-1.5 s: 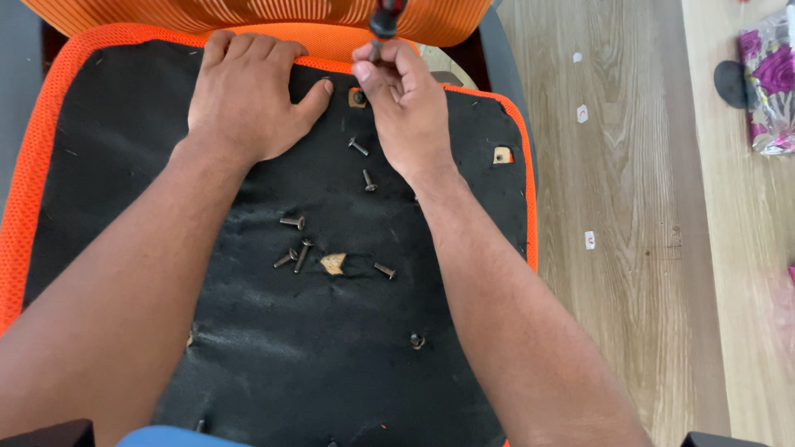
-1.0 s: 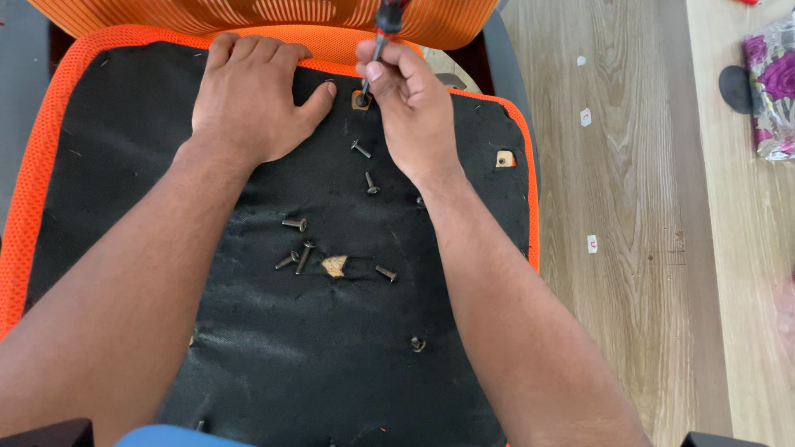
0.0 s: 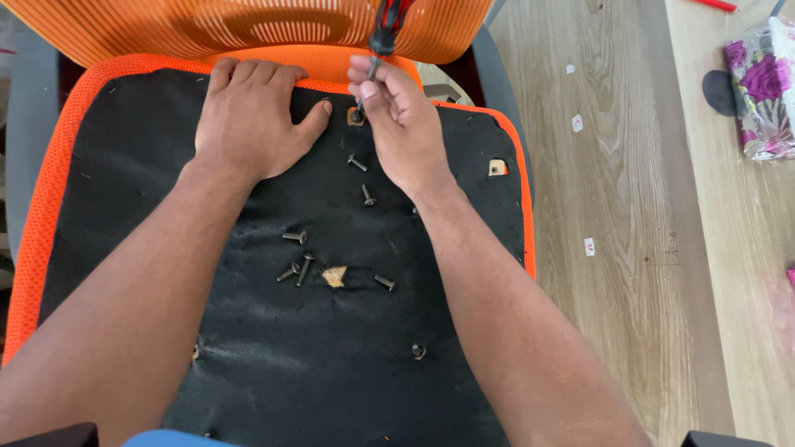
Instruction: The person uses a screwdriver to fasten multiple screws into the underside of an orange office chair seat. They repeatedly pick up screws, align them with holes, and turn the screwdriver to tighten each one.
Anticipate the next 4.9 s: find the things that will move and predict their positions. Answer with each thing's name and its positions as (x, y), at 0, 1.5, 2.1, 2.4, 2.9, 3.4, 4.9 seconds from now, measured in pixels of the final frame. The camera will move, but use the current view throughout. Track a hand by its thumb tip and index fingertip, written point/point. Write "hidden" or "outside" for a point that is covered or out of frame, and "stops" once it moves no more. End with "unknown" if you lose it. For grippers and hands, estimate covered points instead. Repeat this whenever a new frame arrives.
red and black screwdriver: (384, 40) (383, 45) (379, 45) (388, 56) (388, 49) (373, 49) (392, 72)
right hand: (364, 85)/(356, 67) (361, 93)/(358, 80) (361, 92)/(358, 79) (359, 91)/(360, 84) (364, 91)/(359, 75) (358, 95)/(356, 83) (358, 95)/(357, 83)

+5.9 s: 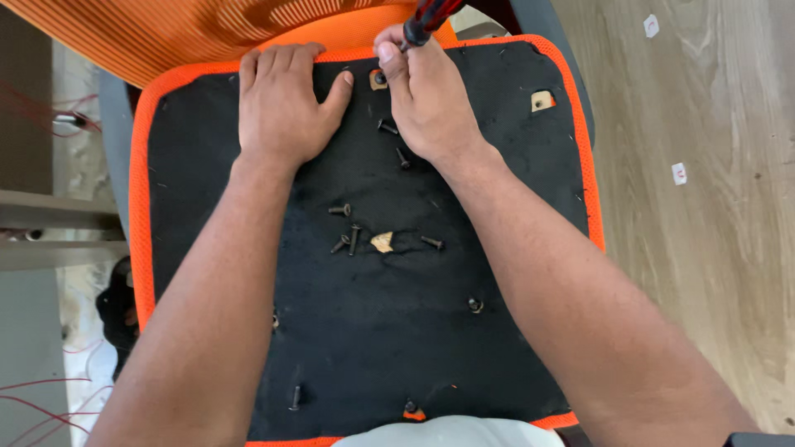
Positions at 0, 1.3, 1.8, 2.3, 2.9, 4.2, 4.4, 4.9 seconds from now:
red and black screwdriver: (420, 27) (393, 10) (400, 6) (389, 28) (375, 22) (369, 54) (380, 40) (359, 38)
orange chair seat with black underside: (360, 242) (360, 242) (360, 242) (360, 242) (360, 242) (360, 242) (342, 245) (347, 247)
left hand: (347, 79)/(314, 49) (346, 79)/(312, 47) (344, 77)/(312, 45) (339, 79)/(305, 47) (337, 80)/(301, 47) (331, 85)/(296, 56) stops
right hand: (382, 44)/(383, 45) (367, 49)/(383, 56) (377, 49)/(384, 53) (373, 45)/(371, 44) (363, 54)/(374, 61) (371, 46)/(363, 37) (369, 56)/(370, 46) (354, 52)/(362, 53)

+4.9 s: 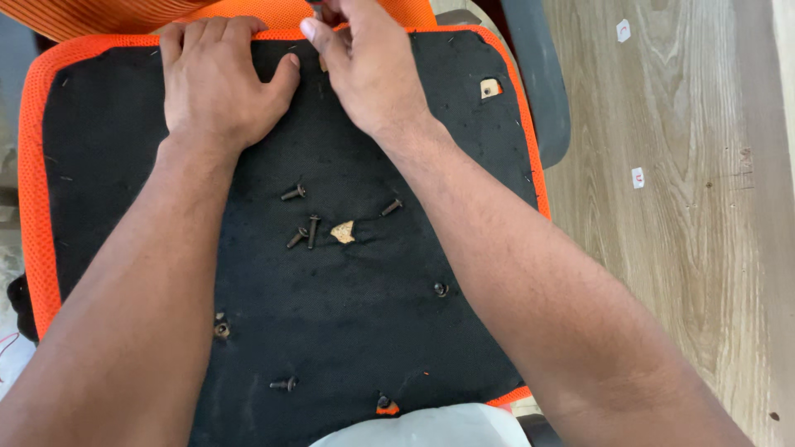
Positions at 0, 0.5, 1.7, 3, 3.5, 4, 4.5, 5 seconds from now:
red and black screwdriver: (317, 10) outside (464, 42) (550, 31) (552, 29) (559, 27) (553, 5) outside
orange chair seat with black underside: (296, 236) (304, 233) (275, 196) stops
dark metal screw: (330, 57) (336, 55) (314, 38) stops
dark metal screw: hidden hidden (372, 98) (473, 64) (480, 51) (478, 54) (480, 45) (477, 44)
left hand: (286, 63)/(248, 28) (279, 59)/(259, 32) (382, 133)/(374, 97) (460, 78)/(465, 69) (473, 48)/(464, 57) (472, 54)/(464, 64) (474, 52)/(468, 53) (469, 69)/(468, 56)
right hand: (310, 25)/(320, 27) (324, 18)/outside (414, 75)/(416, 58) (495, 55)/(501, 41) (495, 51)/(503, 31) (497, 48)/(509, 26) (508, 23)/(517, 4) (484, 25)/outside

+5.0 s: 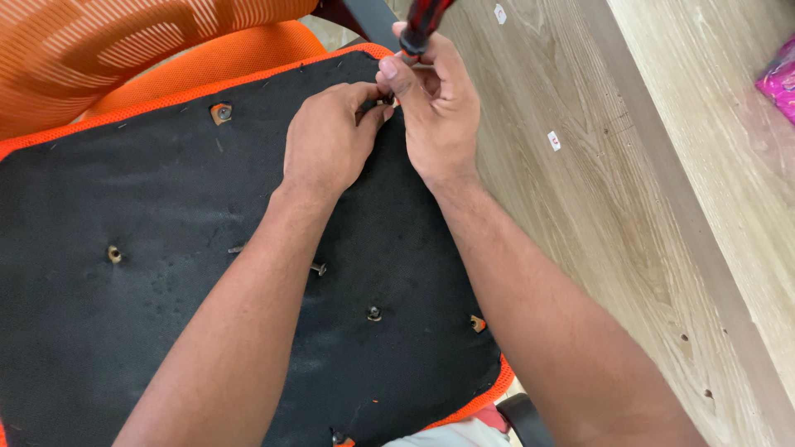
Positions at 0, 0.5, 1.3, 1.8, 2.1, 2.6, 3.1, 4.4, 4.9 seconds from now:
red and black screwdriver: (417, 32) (401, 29) (390, 27) (405, 21) (419, 29) (409, 28) (386, 26) (414, 17) (411, 23)
left hand: (388, 108)/(384, 94) (387, 106)/(384, 93) (375, 143)/(371, 101) (359, 139)/(365, 112) (355, 138)/(364, 114) (350, 140)/(360, 120) (342, 136)/(354, 119) stops
right hand: (390, 69)/(402, 32) (387, 66)/(383, 22) (384, 68)/(382, 50) (395, 66)/(390, 48) (397, 68)/(384, 44) (391, 71)/(382, 55) (384, 74)/(382, 56) (389, 60)/(401, 50) (389, 63)/(390, 50)

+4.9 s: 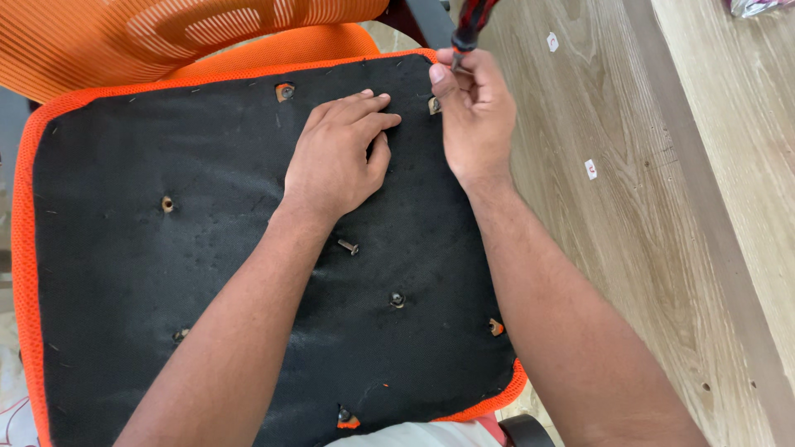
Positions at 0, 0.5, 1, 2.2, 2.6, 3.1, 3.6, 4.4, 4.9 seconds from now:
red and black screwdriver: (466, 35) (450, 27) (488, 22) (457, 51) (456, 52) (471, 54) (488, 30) (517, 19) (468, 77)
dark metal screw: (436, 104) (439, 102) (442, 101) (435, 99) (438, 98) (445, 94) (449, 85) (444, 83) hidden
left hand: (381, 136)/(394, 119) (382, 137)/(395, 121) (385, 138)/(395, 121) (379, 141)/(389, 126) (385, 141)/(394, 123) (386, 142)/(396, 127) (387, 139)/(396, 121) (388, 138)/(396, 117) (410, 227)/(406, 188)
right hand: (440, 69)/(441, 58) (437, 77)/(432, 62) (456, 63)/(454, 52) (448, 62)/(439, 47) (441, 60)/(438, 56) (453, 54)/(451, 54) (460, 47)/(459, 29) (457, 50)/(456, 40) (416, 151)/(411, 137)

